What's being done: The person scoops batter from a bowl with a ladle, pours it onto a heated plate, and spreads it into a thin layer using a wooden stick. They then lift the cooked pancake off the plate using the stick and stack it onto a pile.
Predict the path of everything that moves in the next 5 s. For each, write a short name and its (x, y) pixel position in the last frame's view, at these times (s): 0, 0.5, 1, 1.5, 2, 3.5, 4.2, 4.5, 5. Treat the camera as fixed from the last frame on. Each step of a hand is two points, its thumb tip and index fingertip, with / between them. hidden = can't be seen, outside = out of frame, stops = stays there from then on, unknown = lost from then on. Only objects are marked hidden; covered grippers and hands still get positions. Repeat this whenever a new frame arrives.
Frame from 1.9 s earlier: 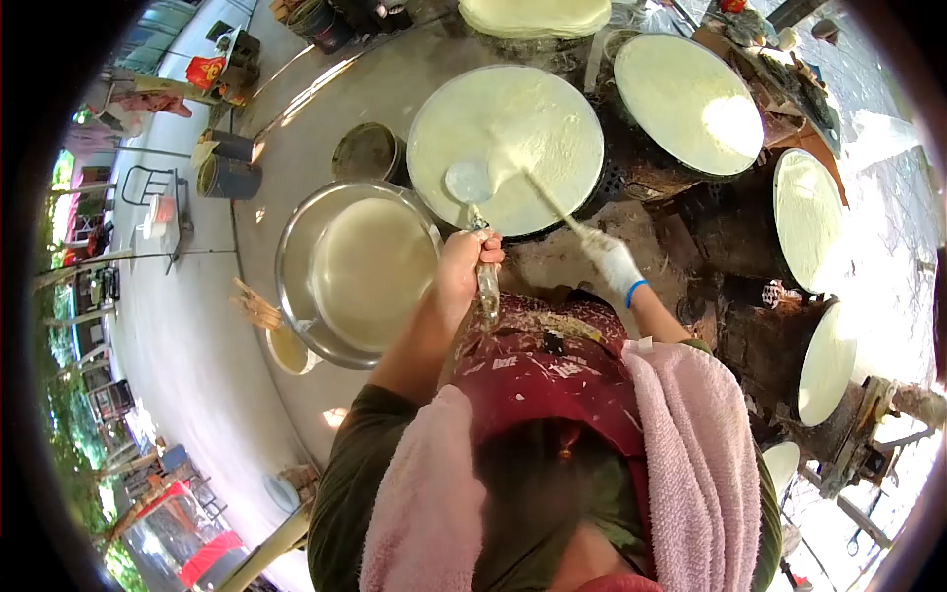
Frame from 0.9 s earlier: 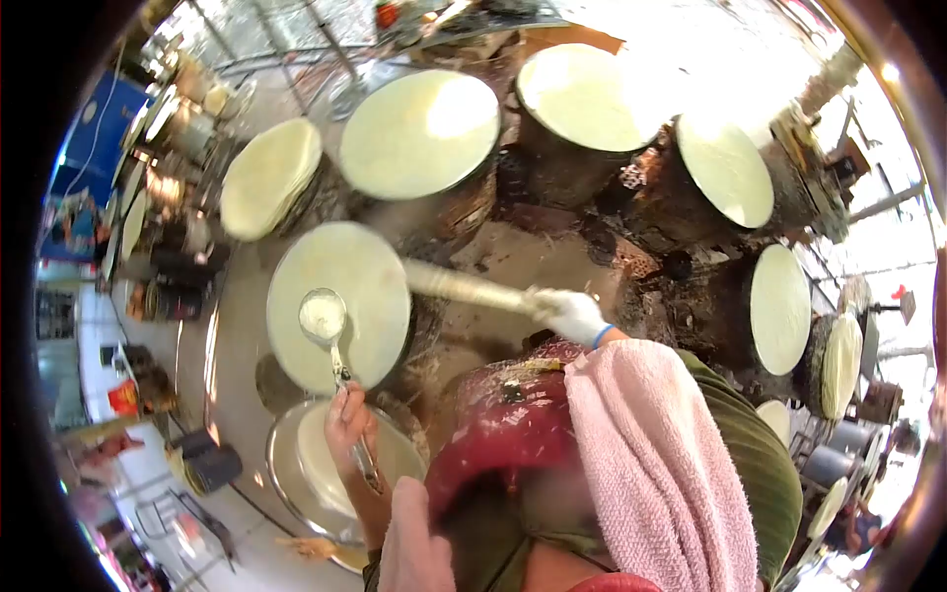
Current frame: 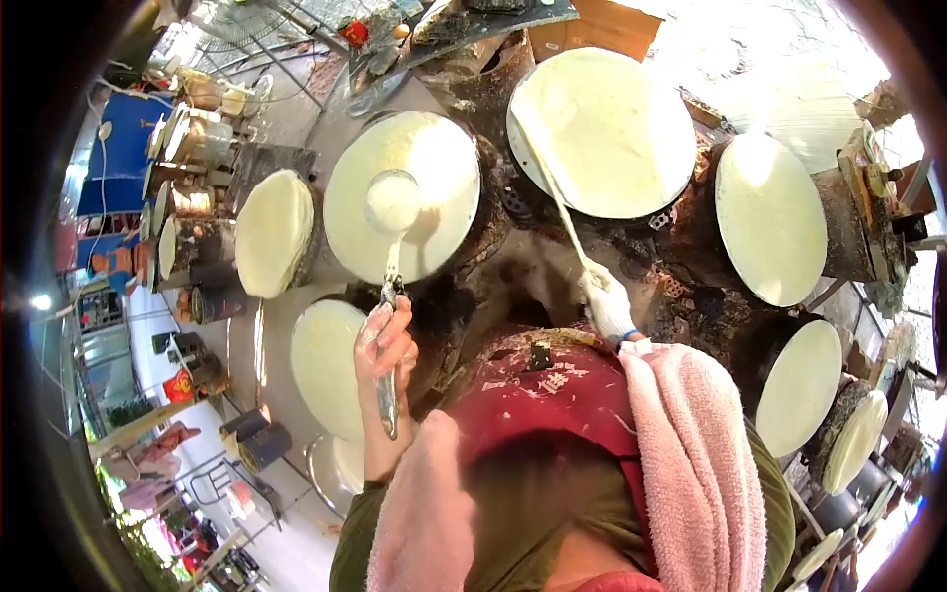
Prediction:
metal ladle: (391, 281) (353, 284) (440, 247) (631, 267) (740, 412) (390, 488) (434, 527) outside (342, 565)
flat wooden stick: (556, 195) (470, 111) (802, 67) (929, 316) (894, 506) (463, 465) (464, 513) (453, 546) (473, 436)
thin round pancake: (601, 133) (601, 133) (725, 106) (839, 314) (886, 429) hidden hidden hidden hidden
left hand: (381, 312)/(400, 300) (347, 311)/(363, 307) (412, 271)/(446, 259) (596, 270)/(631, 284) (714, 430)/(735, 434) (392, 504)/(394, 501) (433, 529)/(439, 531) outside (349, 569)/(360, 567)
right hand: (580, 282)/(583, 273) (532, 151)/(532, 129) (787, 104)/(795, 87) (910, 327)/(914, 318) (886, 490)/(889, 486) (521, 513)/(514, 496) (506, 534)/(506, 526) (511, 561)/(499, 551) (528, 482)/(527, 463)

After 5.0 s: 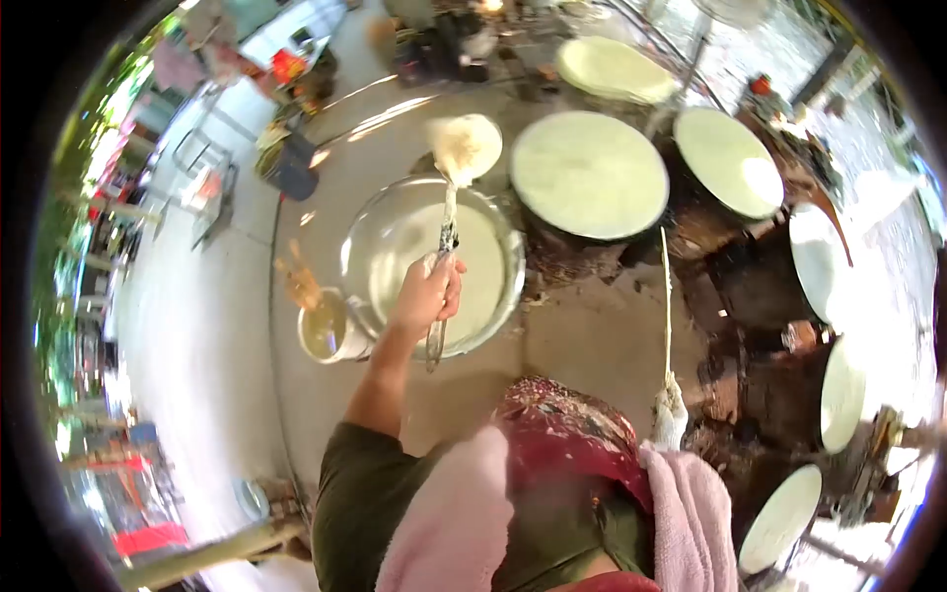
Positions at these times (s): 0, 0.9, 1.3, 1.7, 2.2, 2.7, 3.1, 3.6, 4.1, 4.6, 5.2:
metal ladle: (448, 237) (858, 268) (842, 228) (821, 191) (805, 187) (804, 202) (802, 210) (791, 206) (794, 236) (802, 192) (783, 201)
flat wooden stick: (667, 308) (858, 313) (843, 287) (840, 271) (840, 261) (842, 262) (839, 259) (828, 262) (826, 273) (804, 222) (823, 271)
left hand: (449, 252)/(461, 271) (859, 272)/(855, 282) (838, 239)/(837, 232) (820, 199)/(816, 202) (805, 196)/(803, 200) (806, 215)/(802, 219) (804, 223)/(802, 227) (793, 214)/(785, 213) (791, 244)/(786, 238) (802, 202)/(799, 203) (784, 212)/(779, 214)
right hand: (662, 388)/(669, 373) (839, 340)/(848, 341) (832, 299)/(829, 297) (832, 286)/(829, 284) (839, 297)/(836, 295) (845, 300)/(840, 298) (847, 292)/(842, 288) (844, 297)/(838, 289) (842, 309)/(836, 301) (795, 244)/(787, 245) (813, 301)/(808, 309)

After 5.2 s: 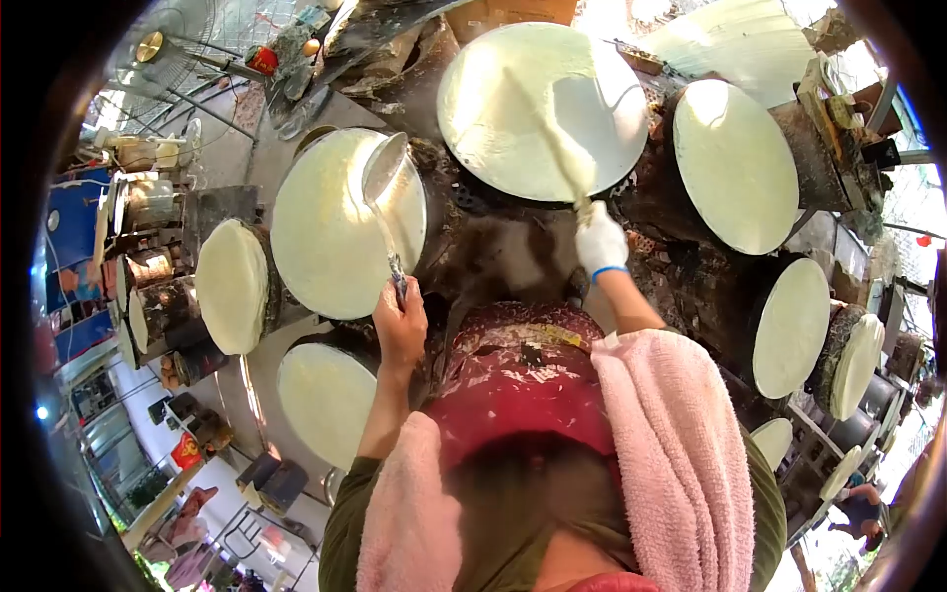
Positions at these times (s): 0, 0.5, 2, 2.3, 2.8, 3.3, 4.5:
metal ladle: (395, 263) (467, 255) (566, 86) (528, 134) (479, 104) (736, 327) (825, 394)
flat wooden stick: (553, 141) (610, 113) (638, 144) (614, 141) (548, 153) (741, 396) (862, 476)
thin round pancake: (769, 443) (769, 443) (769, 443) (769, 443) (769, 443) (769, 443) (814, 527)
left hand: (412, 282)/(414, 287) (492, 278)/(493, 286) (571, 102)/(569, 112) (536, 145)/(538, 148) (467, 106)/(489, 116) (720, 327)/(712, 345) (822, 394)/(816, 405)
right hand: (584, 210)/(591, 216) (647, 168)/(649, 177) (657, 214)/(653, 206) (612, 220)/(612, 209) (587, 231)/(589, 213) (699, 426)/(713, 434) (837, 524)/(845, 516)

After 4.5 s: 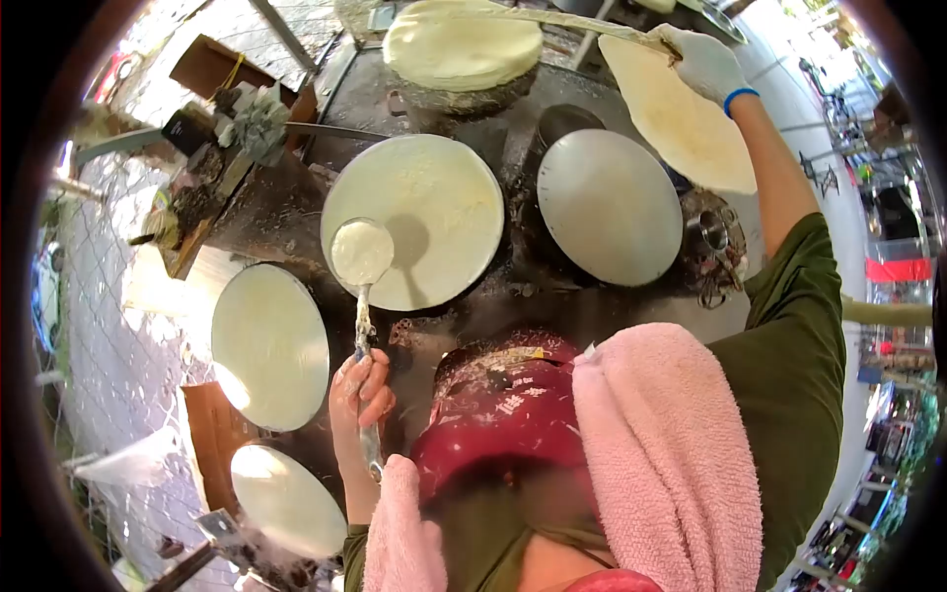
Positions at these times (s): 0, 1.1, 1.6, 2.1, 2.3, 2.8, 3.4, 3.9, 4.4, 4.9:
metal ladle: (363, 337) (393, 260) (495, 182) (646, 191) (630, 181) (581, 176) (538, 247) (581, 288) (587, 308) (573, 330)
flat wooden stick: (570, 22) outside (560, 7) (674, 188) (673, 201) (666, 197) (611, 179) (631, 162) (600, 192) (613, 216)
thin round pancake: (681, 115) (457, 38) (474, 52) stops
left hand: (360, 358)/(378, 358) (403, 290)/(421, 281) (509, 197)/(523, 210) (655, 204)/(648, 214) (624, 207)/(616, 198) (592, 201)/(585, 201) (553, 267)/(553, 277) (600, 303)/(604, 310) (605, 320)/(610, 328) (589, 341)/(593, 350)
right hand: (675, 54)/(657, 38) (516, 8)/(522, 4) (565, 57)/(577, 50) (685, 249)/(689, 240) (680, 265)/(689, 251) (664, 245)/(668, 239) (641, 231)/(637, 223) (665, 204)/(659, 196) (651, 215)/(642, 212) (668, 215)/(657, 214)

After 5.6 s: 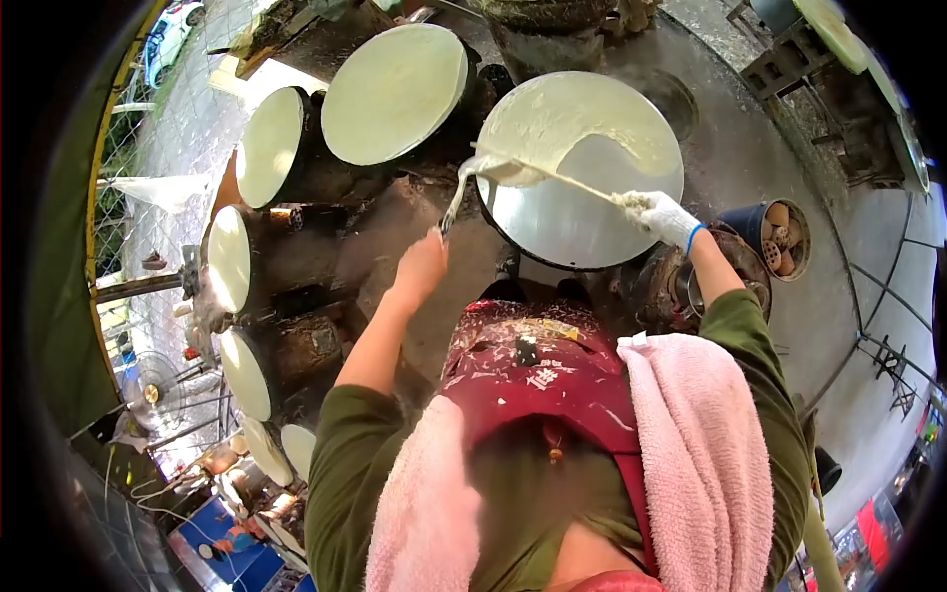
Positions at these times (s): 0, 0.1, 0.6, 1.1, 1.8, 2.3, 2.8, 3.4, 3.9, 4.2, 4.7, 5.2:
metal ladle: (450, 215) (453, 246) (370, 250) (333, 292) (395, 319) (405, 340) (406, 299) (416, 300) (503, 216) (522, 228) (518, 248) (444, 266)
flat wooden stick: (559, 178) (577, 213) (480, 170) (515, 205) (627, 224) (646, 113) (631, 223) (616, 205) (626, 235) (576, 231) (620, 246) (570, 274)
left hand: (445, 243)/(435, 243) (446, 277)/(436, 277) (380, 275)/(383, 276) (347, 310)/(348, 315) (411, 336)/(414, 342) (423, 357)/(427, 362) (421, 320)/(427, 326) (432, 318)/(437, 324) (514, 226)/(514, 236) (534, 238)/(535, 244) (529, 250)/(529, 252) (427, 278)/(448, 283)
right hand: (629, 216)/(621, 209) (636, 246)/(630, 239) (485, 241)/(483, 243) (525, 272)/(539, 278) (629, 280)/(621, 291) (682, 171)/(694, 161) (628, 293)/(628, 280) (639, 272)/(639, 258) (661, 297)/(661, 277) (589, 306)/(591, 290) (632, 321)/(633, 306) (598, 318)/(600, 301)

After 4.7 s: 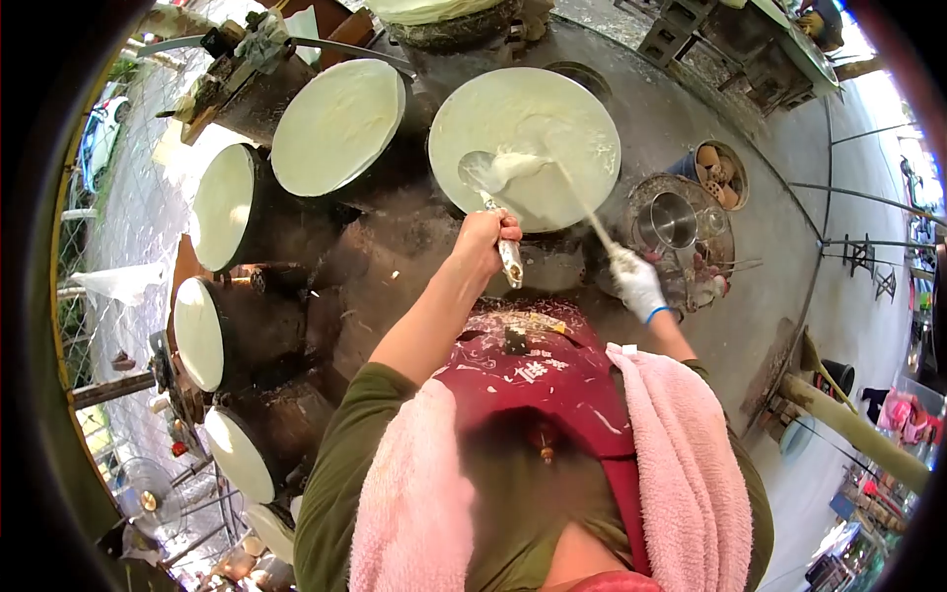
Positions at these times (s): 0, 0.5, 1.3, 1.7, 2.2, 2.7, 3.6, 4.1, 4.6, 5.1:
metal ladle: (493, 212) (434, 220) (246, 362) (219, 350) (201, 323) (192, 301) (227, 351) (404, 552) (449, 537) (480, 513)
flat wooden stick: (580, 200) (543, 239) (418, 136) (364, 64) (269, 29) hidden (343, 20) (273, 361) (380, 467) (463, 490)
thin round pancake: (337, 127) (337, 127) (337, 127) (337, 127) (284, 119) outside outside outside hidden hidden
left hand: (503, 212)/(504, 213) (419, 239)/(442, 233) (248, 376)/(252, 366) (223, 369)/(221, 355) (203, 340)/(204, 326) (191, 313)/(195, 303) (233, 368)/(231, 363) (405, 550)/(406, 540) (459, 536)/(467, 535) (481, 514)/(481, 508)
right hand: (614, 263)/(610, 251) (582, 270)/(578, 256) (459, 177)/(459, 151) (373, 92)/(396, 76) (291, 62)/(291, 52) outside (376, 12)/(381, 5) (312, 328)/(288, 324) (386, 447)/(366, 443) (462, 462)/(461, 457)

